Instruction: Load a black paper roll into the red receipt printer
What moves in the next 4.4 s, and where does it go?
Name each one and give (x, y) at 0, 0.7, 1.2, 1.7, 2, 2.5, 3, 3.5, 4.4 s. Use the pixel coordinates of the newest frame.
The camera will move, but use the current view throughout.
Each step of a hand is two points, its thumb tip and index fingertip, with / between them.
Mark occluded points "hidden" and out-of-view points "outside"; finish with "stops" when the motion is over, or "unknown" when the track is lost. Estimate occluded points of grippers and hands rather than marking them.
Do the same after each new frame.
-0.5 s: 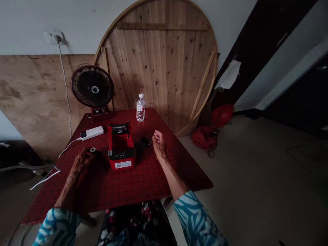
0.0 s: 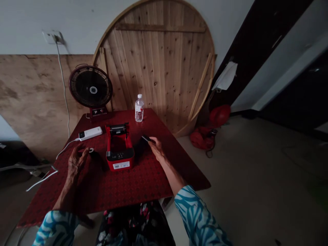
black paper roll with white core: (144, 141) (117, 138) (119, 144) stops
left hand: (89, 148)/(85, 145) (88, 149)/(86, 146) (91, 149)/(89, 146) (92, 149)/(91, 146) (93, 149)/(92, 146) (106, 157)/(106, 150) (117, 159)/(119, 156) (117, 161)/(120, 159) (110, 144)/(109, 138)
right hand: (148, 141)/(148, 138) (126, 141)/(123, 135) (124, 146)/(120, 143) (126, 146)/(121, 144) (125, 146)/(120, 146) (124, 145)/(119, 145) (135, 137)/(131, 135) (128, 124)/(125, 121) (131, 144)/(129, 134)

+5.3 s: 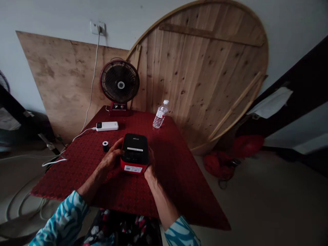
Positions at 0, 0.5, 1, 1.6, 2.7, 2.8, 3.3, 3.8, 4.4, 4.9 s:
black paper roll with white core: (106, 146) (106, 146) (106, 146) (106, 146) (106, 146) (106, 146) (105, 145) (121, 141) (139, 146) (137, 145)
black paper roll with white core: (134, 145) (134, 145) (134, 145) (135, 144) (169, 153) (176, 150) (171, 156) stops
left hand: (124, 153)/(126, 137) (125, 152)/(125, 139) (127, 144)/(130, 138) (134, 149)/(138, 150) (132, 147)/(136, 140) (112, 138)/(114, 134) (105, 148)/(105, 144) (120, 141)/(123, 138) (136, 148)/(141, 144) (134, 148)/(139, 142)
right hand: (150, 150)/(145, 145) (149, 150)/(145, 147) (149, 152)/(145, 146) (149, 151)/(145, 146) (167, 154)/(168, 144) (173, 152)/(176, 144) (168, 155)/(170, 150) (182, 155)/(180, 151) (180, 154)/(176, 151) (179, 154)/(174, 152)

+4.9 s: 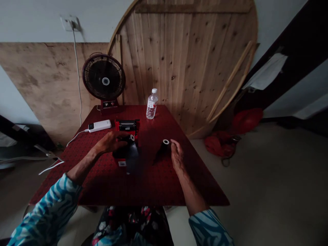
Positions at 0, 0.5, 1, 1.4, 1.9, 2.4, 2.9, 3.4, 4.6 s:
right hand: (173, 142)/(169, 140) (171, 143)/(168, 141) (170, 144)/(167, 141) (170, 144)/(168, 141) (173, 142)/(172, 140) (144, 120)/(139, 120) (139, 135)/(138, 133) (139, 138)/(140, 132) (143, 142)/(140, 140)

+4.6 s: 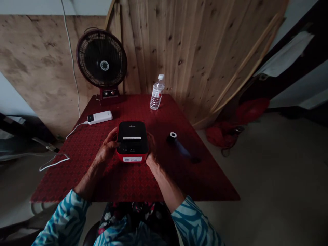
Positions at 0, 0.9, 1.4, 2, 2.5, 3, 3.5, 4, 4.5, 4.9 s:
black paper roll with white core: (172, 137) (172, 137) (172, 137) (172, 137) (172, 137) (173, 137) (131, 150) (128, 136) (129, 135) (133, 137)
left hand: (119, 144)/(120, 128) (135, 134)/(134, 135) (133, 139)/(136, 136) (103, 138)/(100, 133) (97, 139)/(95, 128) (89, 137)/(86, 129) (125, 156)/(128, 145) (124, 135)/(129, 129) (127, 135)/(132, 135) (131, 146)/(132, 139)
right hand: (148, 135)/(144, 134) (147, 136)/(143, 133) (146, 136)/(143, 133) (147, 137)/(143, 133) (149, 137)/(148, 130) (171, 139)/(167, 132) (130, 158)/(126, 143) (159, 140)/(156, 136) (155, 143)/(151, 139) (155, 143)/(152, 138)

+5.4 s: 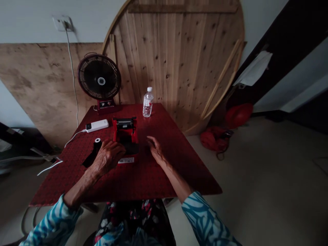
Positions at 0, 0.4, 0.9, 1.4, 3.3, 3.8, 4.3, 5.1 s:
black paper roll with white core: (97, 143) (97, 143) (97, 143) (97, 143) (97, 143) (97, 143) (97, 143) (107, 138)
black paper roll with white core: (126, 139) hidden hidden hidden (128, 138) (141, 143) (167, 134) (168, 140)
left hand: (124, 151)/(126, 153) (124, 158)/(128, 155) (115, 139)/(114, 132) (112, 143)/(115, 135) (127, 140)/(127, 133) (138, 147)/(136, 141) (95, 133)/(95, 132) (101, 141)/(105, 136)
right hand: (147, 141)/(145, 137) (137, 120)/(132, 127) (136, 137)/(136, 130) (141, 139)/(138, 136) (140, 140)/(139, 137) (142, 146)/(141, 136) (161, 137)/(164, 128) (176, 139)/(182, 134)

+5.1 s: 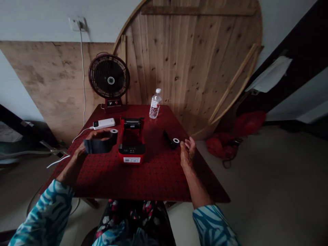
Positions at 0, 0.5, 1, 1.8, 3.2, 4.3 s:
black paper roll with white core: (114, 136) hidden hidden (133, 139) stops
left hand: (109, 139)/(112, 134) (128, 139)/(134, 137) unknown
right hand: (182, 142)/(189, 138) (188, 142)/(191, 138) (187, 142)/(190, 139) (170, 134)/(171, 128) (146, 137)/(143, 135) (146, 139)/(144, 136)

